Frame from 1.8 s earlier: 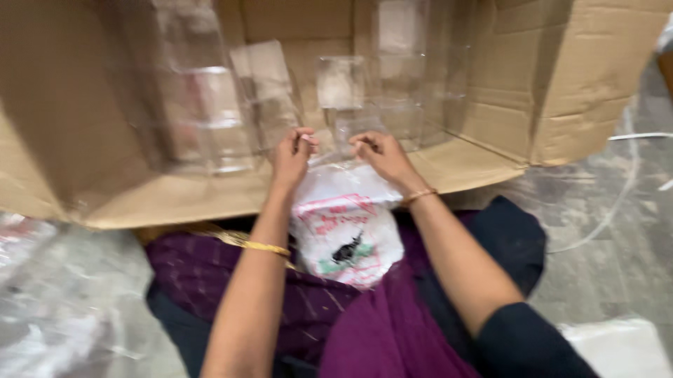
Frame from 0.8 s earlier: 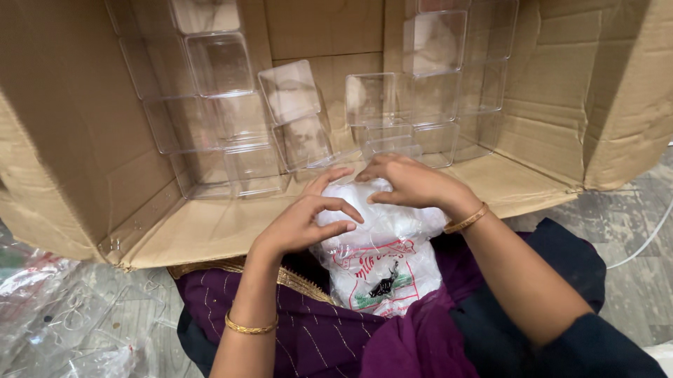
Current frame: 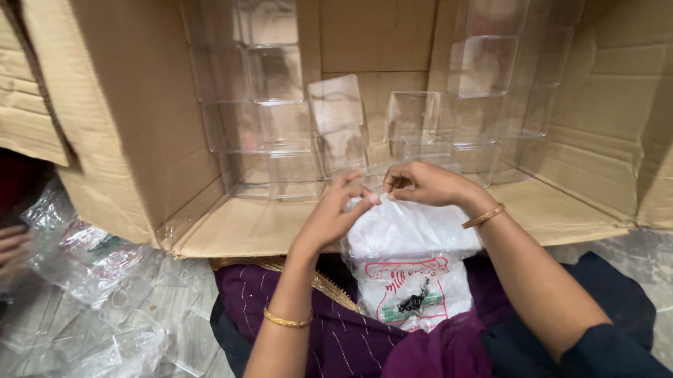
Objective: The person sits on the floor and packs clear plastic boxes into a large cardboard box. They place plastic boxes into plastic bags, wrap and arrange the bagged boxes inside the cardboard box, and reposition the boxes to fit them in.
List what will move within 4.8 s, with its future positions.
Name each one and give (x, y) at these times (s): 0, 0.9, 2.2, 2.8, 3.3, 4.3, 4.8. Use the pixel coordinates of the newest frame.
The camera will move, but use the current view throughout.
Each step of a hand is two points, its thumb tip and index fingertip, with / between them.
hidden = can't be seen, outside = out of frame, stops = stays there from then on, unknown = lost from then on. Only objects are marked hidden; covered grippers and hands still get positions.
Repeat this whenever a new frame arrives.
clear plastic box: (426, 154) (423, 172) (415, 175) (416, 174) (453, 150) (386, 191) (380, 193)
clear plastic box: (335, 103) (335, 103) (347, 118) stops
left hand: (372, 204)/(369, 202) (369, 200)/(378, 164) (350, 167)/(331, 147) (354, 165)/(340, 147) (366, 169)/(346, 151) (361, 157)/(358, 158) (352, 157)/(359, 165)
right hand: (392, 198)/(391, 192) (431, 195)/(427, 156) (418, 196)/(427, 143) (418, 191)/(423, 144) (461, 173)/(470, 117) (424, 202)/(412, 162) (431, 186)/(432, 146)

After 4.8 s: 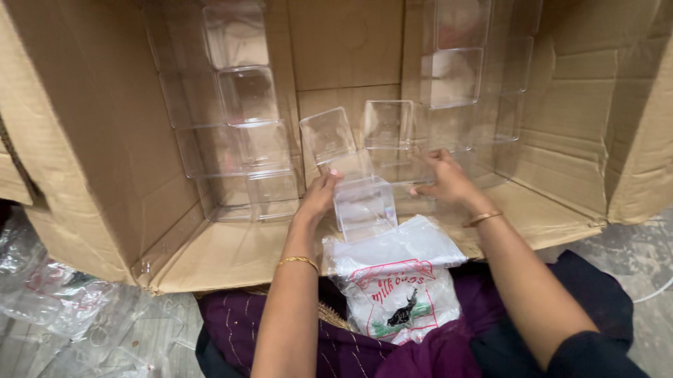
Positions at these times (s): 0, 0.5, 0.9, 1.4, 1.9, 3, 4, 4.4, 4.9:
printed packet of milk bags: (397, 281) (397, 281) (397, 281) (402, 278) (402, 265) (391, 283) (385, 276) (378, 274) (393, 268)
clear plastic box: (365, 208) (365, 208) (365, 208) (370, 202) (363, 185) (374, 207) stops
clear plastic box: (388, 125) (390, 132) (393, 138) stops
left hand: (334, 170)/(342, 177) (324, 167)/(330, 172) (314, 169)/(321, 163) (362, 211)/(334, 182) (321, 178)/(343, 181) (346, 211)/(347, 222) (334, 206)/(346, 210) (329, 196)/(340, 205) (353, 200)/(355, 206)
right hand: (414, 194)/(411, 155) (402, 190)/(396, 158) (402, 181)/(402, 162) (418, 234)/(421, 225) (452, 209)/(445, 193) (395, 240)/(378, 224) (386, 240)/(376, 222) (383, 239)/(378, 224) (398, 235)/(394, 222)

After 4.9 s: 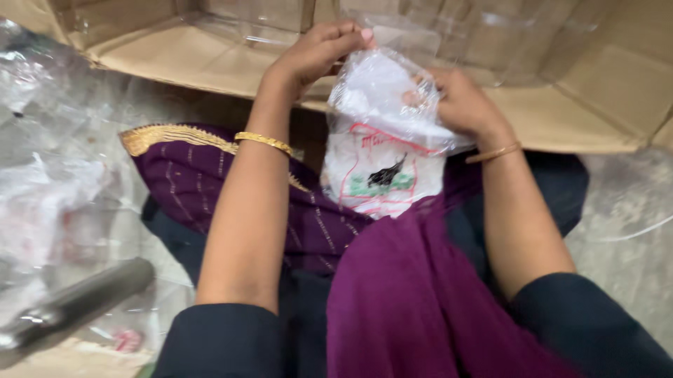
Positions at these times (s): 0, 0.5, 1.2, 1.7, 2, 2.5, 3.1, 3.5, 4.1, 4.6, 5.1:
printed packet of milk bags: (387, 134) (387, 137) (373, 128) (369, 144) (370, 151) (388, 142) (391, 140) (386, 163) (387, 137) (387, 137) hidden
bunch of translucent plastic bags: hidden hidden hidden hidden hidden hidden (402, 73) (444, 41) outside (417, 45) (380, 128)
left hand: (366, 40)/(365, 52) (334, 0)/(340, 1) (381, 200)/(379, 190) (373, 224)/(375, 211) (327, 3)/(356, 14) (381, 18)/(395, 42) (395, 85)/(401, 43) (392, 135)/(408, 105) (385, 33)/outside (378, 143)/(329, 152) (368, 17)/(361, 43)
right hand: (404, 103)/(404, 89) (403, 105)/(400, 92) (390, 113)/(380, 87) (399, 126)/(391, 105) (396, 124)/(375, 102) (394, 108)/(388, 100) (418, 68)/(413, 63) outside outside outside (396, 47)/(394, 42)

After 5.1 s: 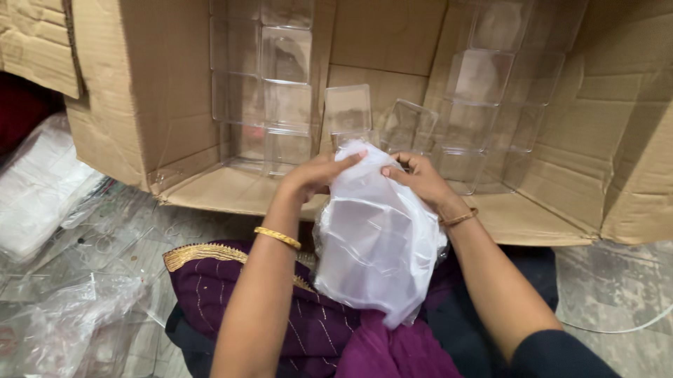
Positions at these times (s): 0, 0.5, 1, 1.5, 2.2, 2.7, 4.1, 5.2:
bunch of translucent plastic bags: (379, 233) (387, 259) (383, 257) (382, 245) (370, 246) (369, 237) (366, 231) (369, 239)
left hand: (360, 156)/(357, 170) (390, 184)/(378, 166) (309, 252)/(310, 235) (352, 251)/(336, 260) (376, 182)/(373, 149) (352, 159)/(355, 164) (345, 156)/(339, 151) (356, 158)/(364, 159)
right hand: (384, 172)/(382, 169) (386, 201)/(382, 195) (391, 202)/(386, 197) (409, 191)/(402, 184) (387, 187)/(386, 182) (386, 182)/(384, 177) (406, 172)/(399, 173) (429, 163)/(422, 161)

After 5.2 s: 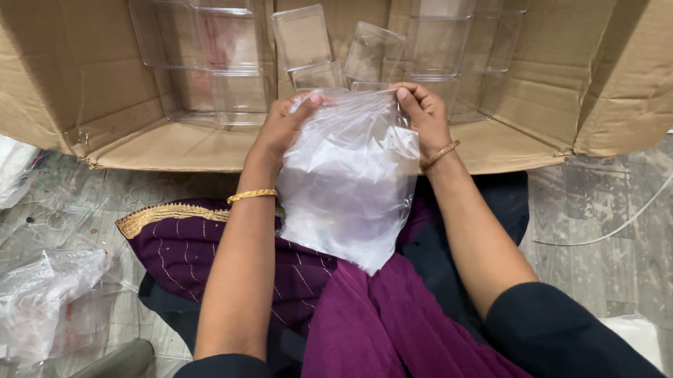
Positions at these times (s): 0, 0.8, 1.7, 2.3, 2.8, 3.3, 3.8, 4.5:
bunch of translucent plastic bags: (342, 184) (347, 183) (348, 173) (337, 191) (368, 191) (370, 191) (369, 191) (360, 192)
clear plastic box: hidden hidden (348, 102) (409, 182) (646, 207) (585, 194) hidden hidden
single clear plastic bag: (379, 142) (394, 161) (359, 145) (398, 211) (652, 196) (581, 199) hidden hidden
single clear plastic bag: hidden hidden hidden hidden hidden hidden (399, 178) (386, 170)
left hand: (316, 95)/(327, 96) (339, 121)/(322, 125) (306, 79)/(305, 84) (383, 85)/(376, 100) (369, 99)/(374, 100) (374, 108)/(378, 98) (379, 107)/(385, 97) (346, 99)/(347, 114)
right hand: (398, 93)/(391, 92) (417, 100)/(413, 96) (363, 72)/(359, 76) (404, 93)/(369, 105) outside/(660, 254) (651, 171)/(652, 169) (402, 134)/(402, 112) (441, 125)/(427, 138)

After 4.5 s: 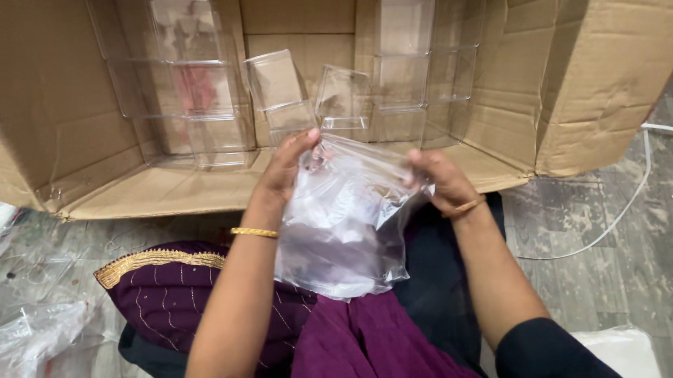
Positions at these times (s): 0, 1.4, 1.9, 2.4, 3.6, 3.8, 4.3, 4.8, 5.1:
bunch of translucent plastic bags: (339, 223) (327, 207) (340, 242) (339, 224) (341, 207) (343, 207) (337, 215) (318, 211) (321, 208)
clear plastic box: (343, 92) (329, 143) (390, 210) (637, 214) hidden hidden hidden hidden hidden
single clear plastic bag: (363, 200) (337, 180) (372, 220) (634, 208) hidden hidden hidden hidden hidden
left hand: (318, 136)/(321, 149) (288, 121)/(288, 124) (353, 120)/(355, 129) (333, 116)/(335, 112) (293, 89)/(322, 89) (325, 116)/(331, 110) (333, 122)/(337, 132) (296, 147)/(292, 152) (268, 133)/(263, 136)
right hand: (411, 153)/(400, 165) (336, 125)/(331, 116) (372, 130)/(342, 141) (667, 257)/(628, 265) (355, 146)/(351, 142) (364, 130)/(363, 128) (372, 107)/(367, 109) (355, 111)/(355, 104) (329, 137)/(317, 123)

